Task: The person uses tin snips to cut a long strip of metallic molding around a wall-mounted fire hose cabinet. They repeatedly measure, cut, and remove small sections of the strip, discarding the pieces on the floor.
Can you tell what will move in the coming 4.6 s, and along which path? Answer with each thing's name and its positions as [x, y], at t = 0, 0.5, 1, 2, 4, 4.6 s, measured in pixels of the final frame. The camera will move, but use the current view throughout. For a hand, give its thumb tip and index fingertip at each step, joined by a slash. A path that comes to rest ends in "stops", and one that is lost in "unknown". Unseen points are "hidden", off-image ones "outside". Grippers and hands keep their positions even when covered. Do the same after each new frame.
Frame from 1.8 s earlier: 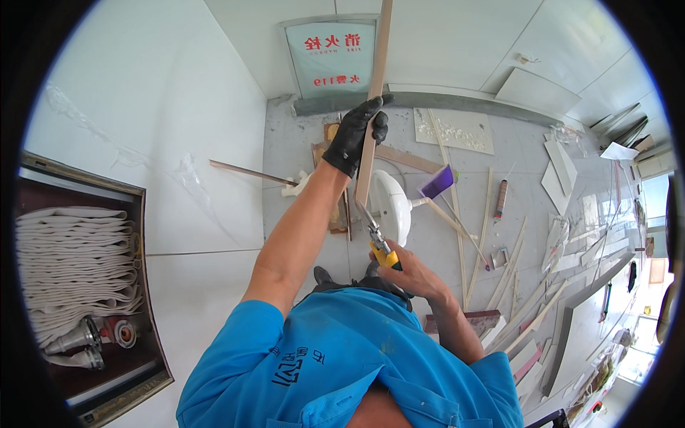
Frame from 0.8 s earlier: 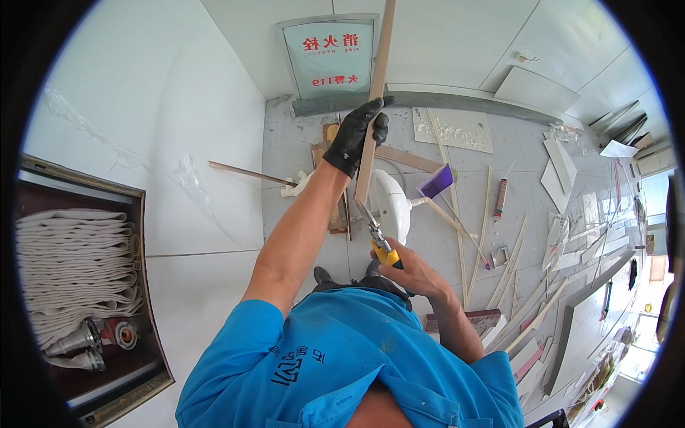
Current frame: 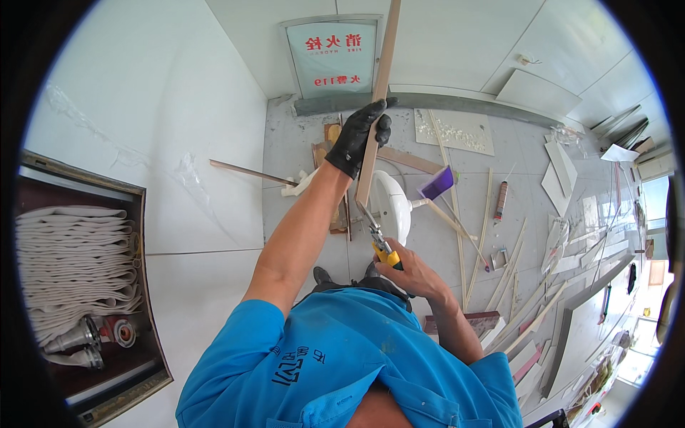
long rose-gold metal molding strip: [380, 96] [377, 99] [363, 102] [387, 98] [460, 128] [450, 124]
yellow-handled tin snips: [382, 243] [387, 236] [410, 240] [429, 246] [446, 268] [429, 284]
left hand: [380, 103]/[394, 103] [383, 115]/[393, 109] [366, 133]/[378, 116] [404, 119]/[410, 123] [465, 208]/[470, 204] [461, 205]/[464, 203]
right hand: [375, 266]/[377, 250] [381, 258]/[386, 238] [395, 263]/[391, 246] [414, 258]/[410, 249] [431, 272]/[431, 267] [412, 298]/[405, 279]

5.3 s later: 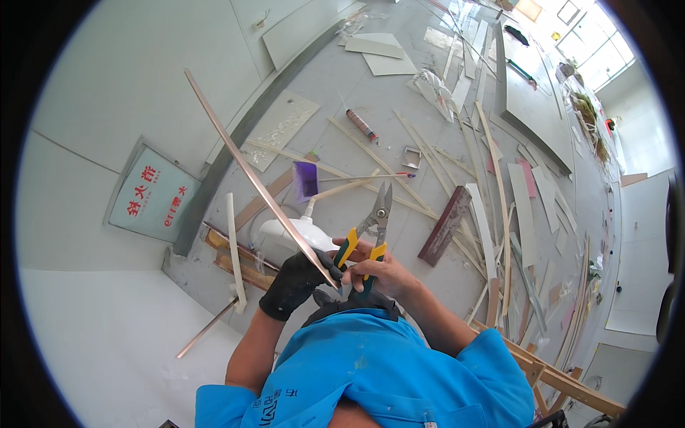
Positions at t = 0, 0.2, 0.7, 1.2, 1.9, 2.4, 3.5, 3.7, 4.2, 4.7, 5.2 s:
long rose-gold metal molding strip: [258, 185] [257, 185] [222, 191] [208, 181] [209, 180] stops
yellow-handled tin snips: [371, 235] [371, 235] [360, 252] [339, 261] [337, 260] [335, 261] stops
left hand: [328, 273]/[331, 266] [320, 274]/[322, 267] [293, 223]/[296, 215] [292, 211]/[296, 204] stops
right hand: [357, 265]/[338, 240] [366, 279]/[341, 244] [354, 282]/[345, 262] [336, 287]/[334, 277] [333, 282]/[335, 275] [332, 284]/[336, 278] stops

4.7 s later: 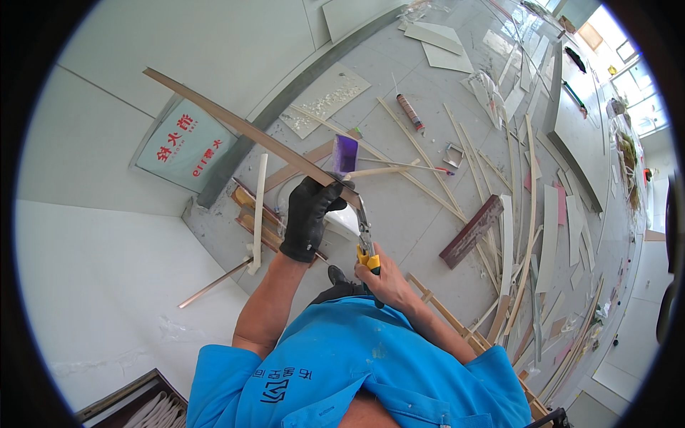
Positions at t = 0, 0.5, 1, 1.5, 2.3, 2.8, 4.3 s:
long rose-gold metal molding strip: [258, 136] [258, 136] [259, 138] [271, 123] [301, 246] [258, 270] [149, 375]
yellow-handled tin snips: [367, 247] [366, 248] [366, 249] [402, 224] [300, 199] [266, 240] [185, 341]
left hand: [337, 186]/[340, 179] [337, 186]/[341, 178] [336, 184]/[341, 180] [325, 182]/[330, 168] [255, 221]/[268, 212] [208, 249]/[215, 254] [120, 400]/[130, 403]
right hand: [358, 268]/[362, 263] [356, 266]/[365, 264] [355, 265]/[364, 262] [383, 237]/[385, 234] [301, 228]/[304, 213] [275, 271]/[273, 257] [195, 347]/[176, 342]

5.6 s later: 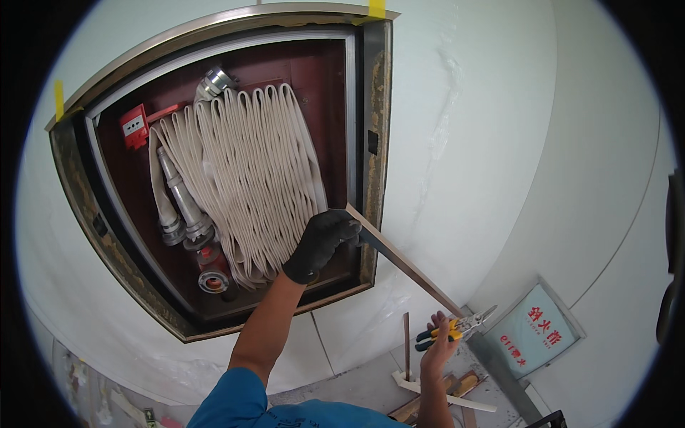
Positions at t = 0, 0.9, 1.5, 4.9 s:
long rose-gold metal molding strip: [405, 264] [424, 177] [386, 166] [372, 189]
yellow-handled tin snips: [454, 328] [465, 180] [386, 206] [405, 265]
left hand: [355, 224]/[358, 226] [302, 259]/[310, 254] [393, 128]/[368, 90] [384, 89]/[370, 59]
right hand: [446, 320]/[445, 317] [442, 170]/[454, 170] [372, 215]/[385, 197] [387, 273]/[400, 270]

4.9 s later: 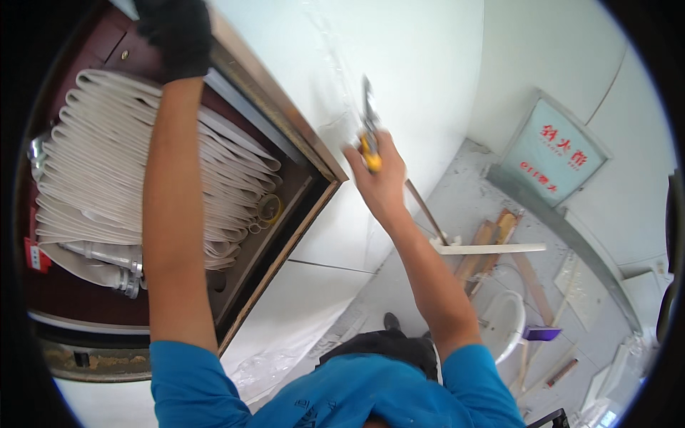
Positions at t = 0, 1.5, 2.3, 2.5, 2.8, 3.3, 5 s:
long rose-gold metal molding strip: [252, 66] [216, 55] [212, 24] [175, 209] [107, 294] [92, 295] [95, 353]
yellow-handled tin snips: [369, 134] [408, 346] [461, 282] [491, 234] [331, 289] [244, 335] [206, 348]
right hand: [349, 157]/[367, 143] [408, 341]/[402, 343] [461, 278]/[459, 284] [452, 260]/[468, 236] [329, 298]/[321, 282] [246, 347]/[230, 337] [208, 354]/[203, 346]

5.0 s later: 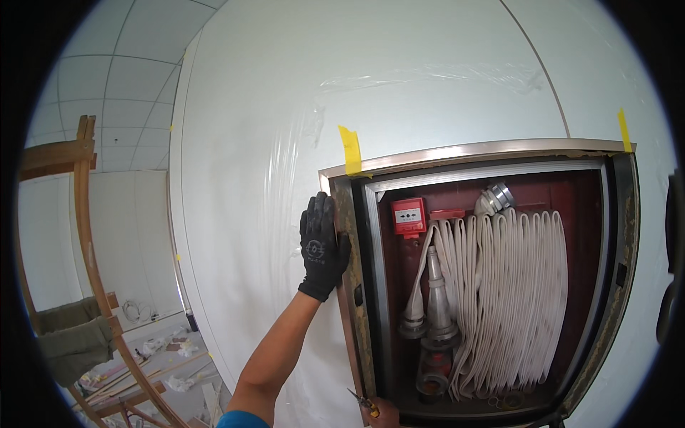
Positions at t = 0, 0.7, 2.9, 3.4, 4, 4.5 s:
long rose-gold metal molding strip: [345, 300] [349, 298] [304, 319] [304, 330] [316, 330] [340, 306]
yellow-handled tin snips: [368, 406] [366, 394] [327, 417] [324, 417] [318, 425] [367, 389]
right hand: [362, 409]/[370, 402] [361, 398]/[369, 393] outside/[342, 417] [329, 427]/[340, 416] outside/[332, 419] [362, 391]/[377, 382]

